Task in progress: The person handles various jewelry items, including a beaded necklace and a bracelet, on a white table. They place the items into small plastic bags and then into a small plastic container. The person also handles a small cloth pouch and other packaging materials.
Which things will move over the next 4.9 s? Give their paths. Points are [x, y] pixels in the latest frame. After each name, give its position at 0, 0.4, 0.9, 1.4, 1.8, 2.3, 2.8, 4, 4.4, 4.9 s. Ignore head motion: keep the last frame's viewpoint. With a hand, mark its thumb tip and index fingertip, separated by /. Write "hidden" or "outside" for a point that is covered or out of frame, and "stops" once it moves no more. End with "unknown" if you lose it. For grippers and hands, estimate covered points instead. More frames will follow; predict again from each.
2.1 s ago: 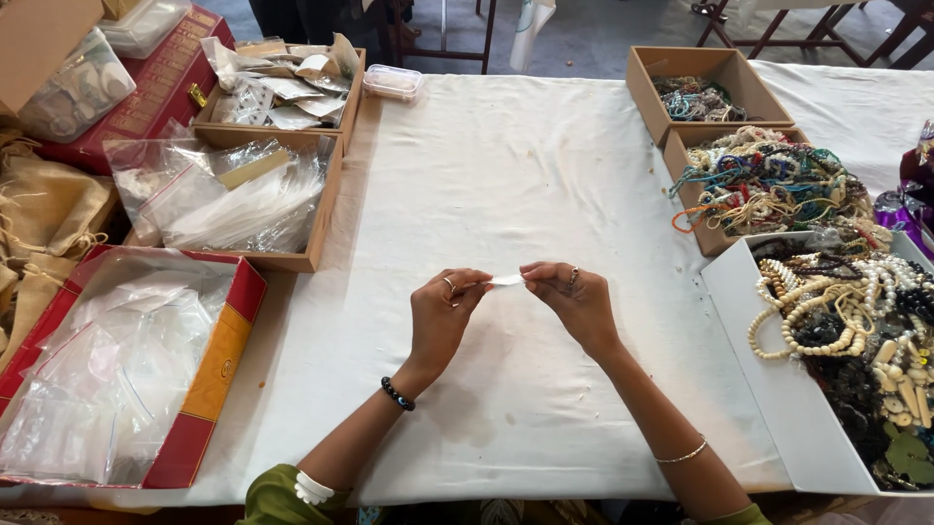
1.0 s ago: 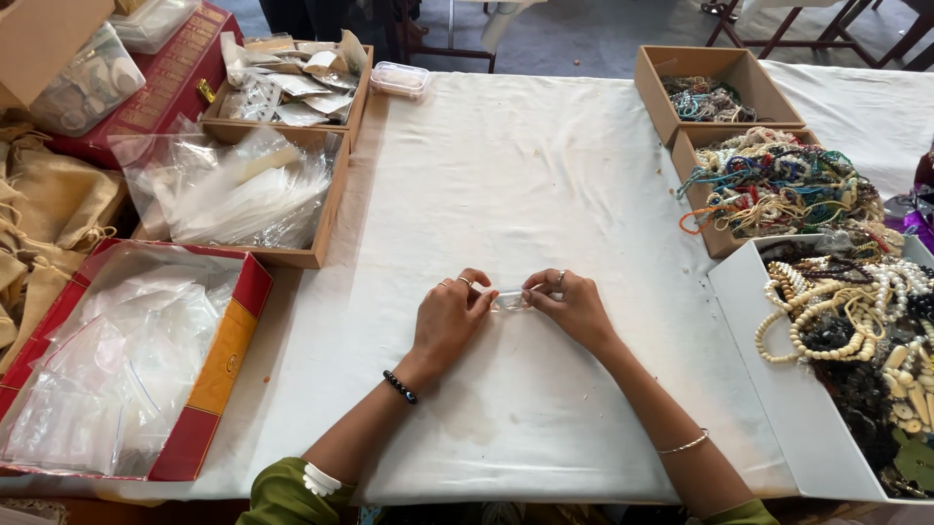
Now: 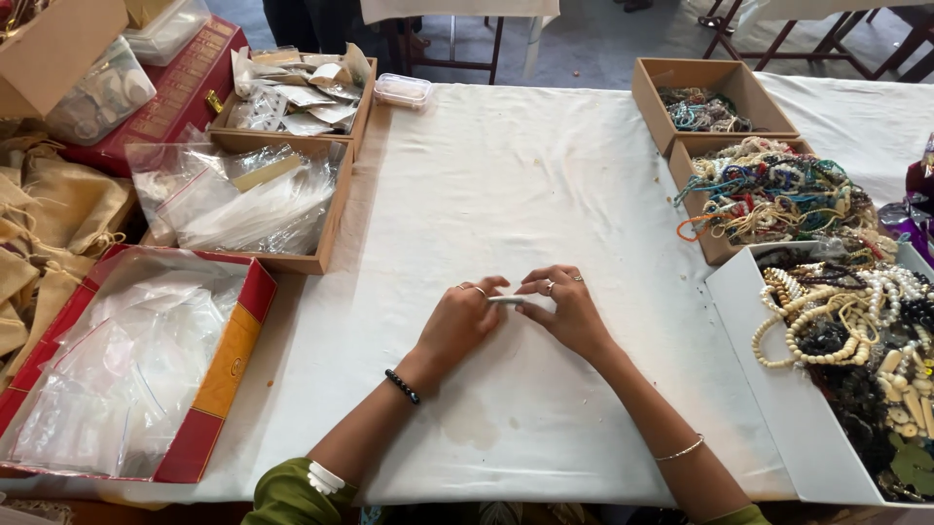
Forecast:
left hand: [498, 305]/[505, 284] [512, 314]/[499, 265] [499, 292]/[487, 264] [478, 279]/[488, 273] [486, 284]/[494, 278] [495, 295]/[495, 283] [490, 286]/[492, 285] [496, 290]/[498, 292] [509, 306]/[502, 279] [508, 309]/[502, 279]
right hand: [521, 310]/[519, 293] [531, 288]/[526, 290] [525, 302]/[523, 293] [529, 299]/[527, 293] [528, 299]/[529, 293] [527, 299]/[528, 299] [526, 305]/[526, 303] [536, 284]/[530, 293] [538, 284]/[532, 289] [530, 301]/[528, 289]

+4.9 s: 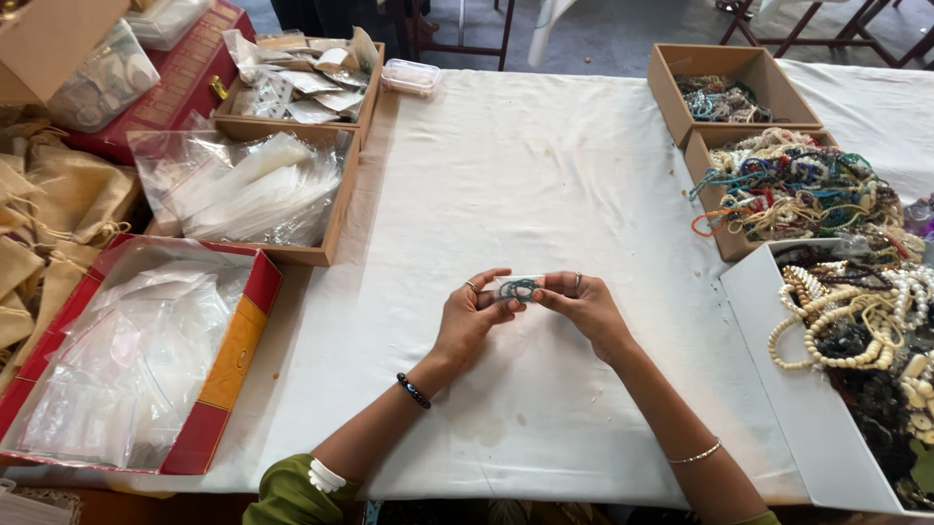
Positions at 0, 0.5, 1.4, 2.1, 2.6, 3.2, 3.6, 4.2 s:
small clear plastic bag with dark green beaded necklace: [518, 290] [556, 255] [552, 260] [554, 258] [546, 272] [529, 291] [528, 295] hidden
small beige cloth drawstring pouch: hidden hidden hidden [461, 271] [470, 267] [480, 266] [485, 275] [492, 289]
left hand: [516, 302]/[510, 271] [443, 249]/[444, 241] [82, 269]/[57, 251] [490, 323]/[472, 311] [467, 304]/[475, 279] [489, 283]/[481, 282] [500, 297]/[493, 293] [517, 311]/[514, 303]
right hand: [538, 294]/[537, 281] [568, 266]/[569, 263] [567, 267]/[571, 263] [570, 266]/[573, 263] [565, 272]/[563, 273] [548, 290]/[545, 290] [540, 293]/[546, 298] [526, 307]/[531, 286]

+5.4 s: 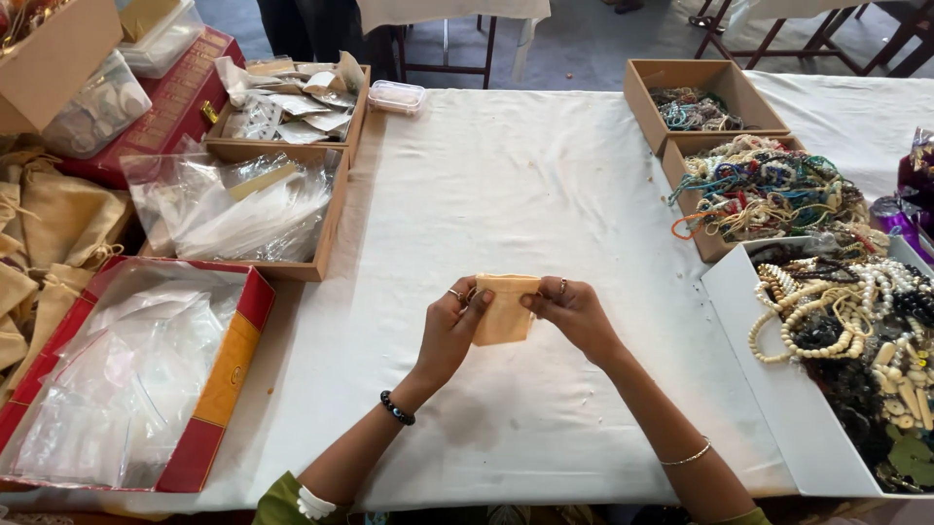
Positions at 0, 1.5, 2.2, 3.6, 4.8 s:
left hand: [489, 292]/[494, 284] [506, 327]/[509, 292] [511, 329]/[506, 319] [491, 330]/[498, 322] [486, 296]/[477, 289]
right hand: [525, 305]/[525, 304] [518, 319]/[509, 283] [526, 322]/[526, 300] [529, 331]/[516, 327] [516, 294]/[526, 301]

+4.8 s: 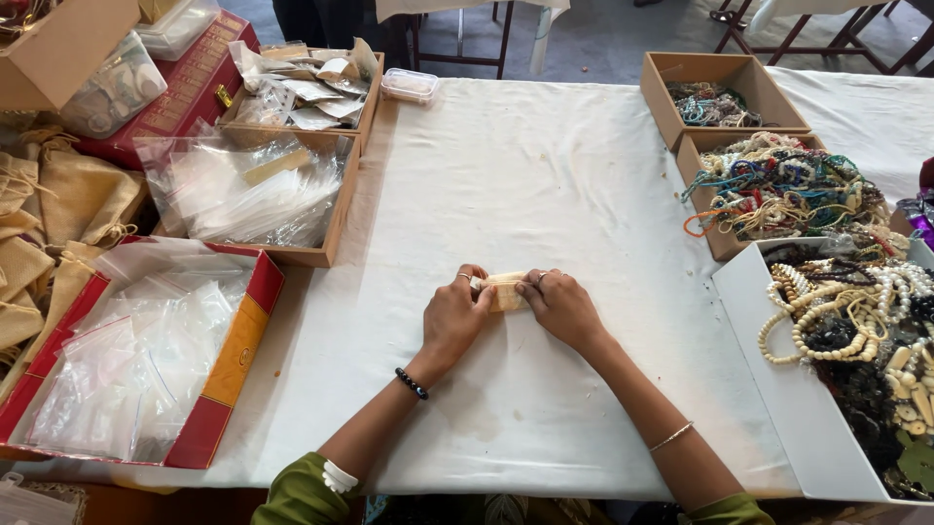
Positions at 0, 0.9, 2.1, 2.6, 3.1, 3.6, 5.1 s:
small beige cloth drawstring pouch: [505, 292] [510, 290] [519, 293] [520, 290] [516, 283] [517, 290] [550, 274]
left hand: [492, 286]/[483, 278] [502, 307]/[511, 289] [514, 307]/[511, 268] [513, 311]/[518, 272] [504, 300]/[501, 253] [358, 239]/[347, 233] [418, 302]/[442, 270]
right hand: [522, 284]/[532, 291] [518, 286]/[526, 280] [532, 284]/[527, 276] [529, 286]/[526, 273] [526, 290]/[528, 271] [525, 293]/[527, 274] [550, 278]/[558, 260]

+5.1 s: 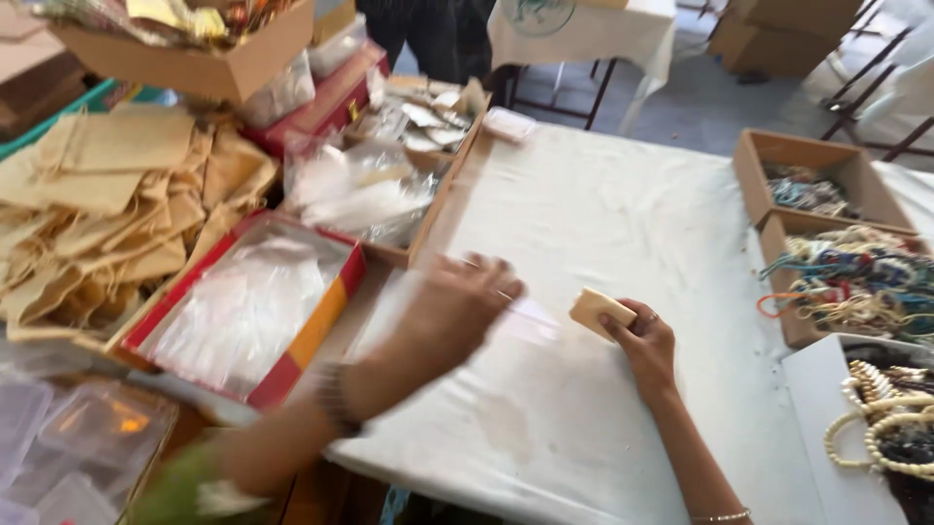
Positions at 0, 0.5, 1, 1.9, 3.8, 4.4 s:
small beige cloth drawstring pouch: [601, 314] [624, 338] [625, 335] [649, 322] [569, 334] [580, 344]
small clear plastic container with red sticker: [525, 319] [575, 320] [570, 332] [575, 336] [572, 333] [581, 339]
left hand: [477, 309]/[503, 284] [557, 354]/[557, 312] [552, 361]/[558, 297] [557, 369]/[545, 297] [593, 524]/[612, 491] [561, 373]/[570, 345]
right hand: [601, 316]/[611, 302] [633, 336]/[626, 319] [629, 340]/[627, 319] [658, 323]/[648, 306] [580, 332]/[593, 334] [604, 342]/[596, 326]

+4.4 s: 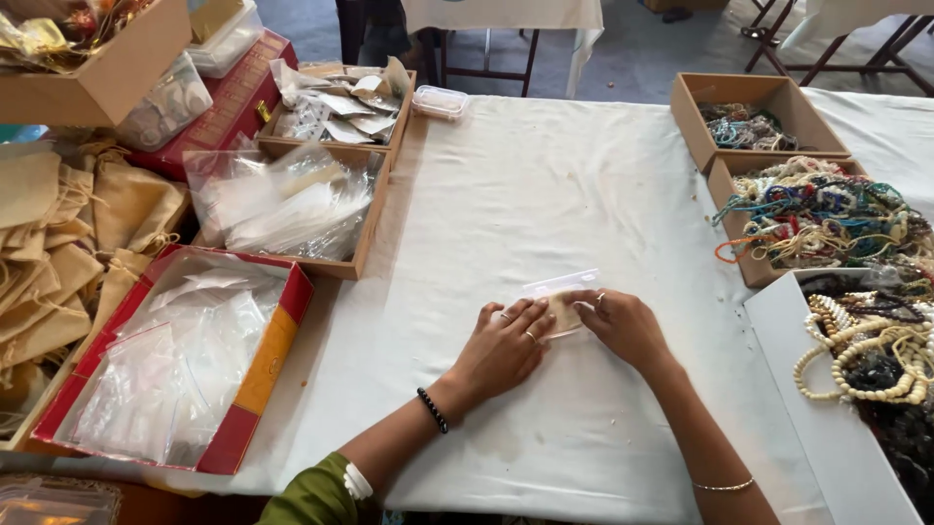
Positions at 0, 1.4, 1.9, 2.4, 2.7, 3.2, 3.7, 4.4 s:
small beige cloth drawstring pouch: [558, 314] [542, 298] [531, 270] [511, 166] [503, 139] [485, 100] [485, 93] [485, 86]
small clear plastic container with red sticker: [558, 308] [548, 298] [540, 272] [516, 170] [508, 144] [488, 104] [489, 96] [488, 89]
left hand: [542, 347]/[548, 316] [519, 318]/[527, 290] [515, 326]/[523, 274] [509, 319]/[524, 286] [509, 321]/[518, 300] [517, 320]/[518, 307] [515, 317]/[505, 320] [508, 314]/[502, 320]
right hand: [581, 308]/[572, 293] [563, 334]/[572, 290] [551, 306]/[561, 263] [525, 198]/[535, 168] [514, 169]/[521, 145] [497, 130]/[503, 110] [506, 117]/[505, 99] [491, 119]/[522, 85]

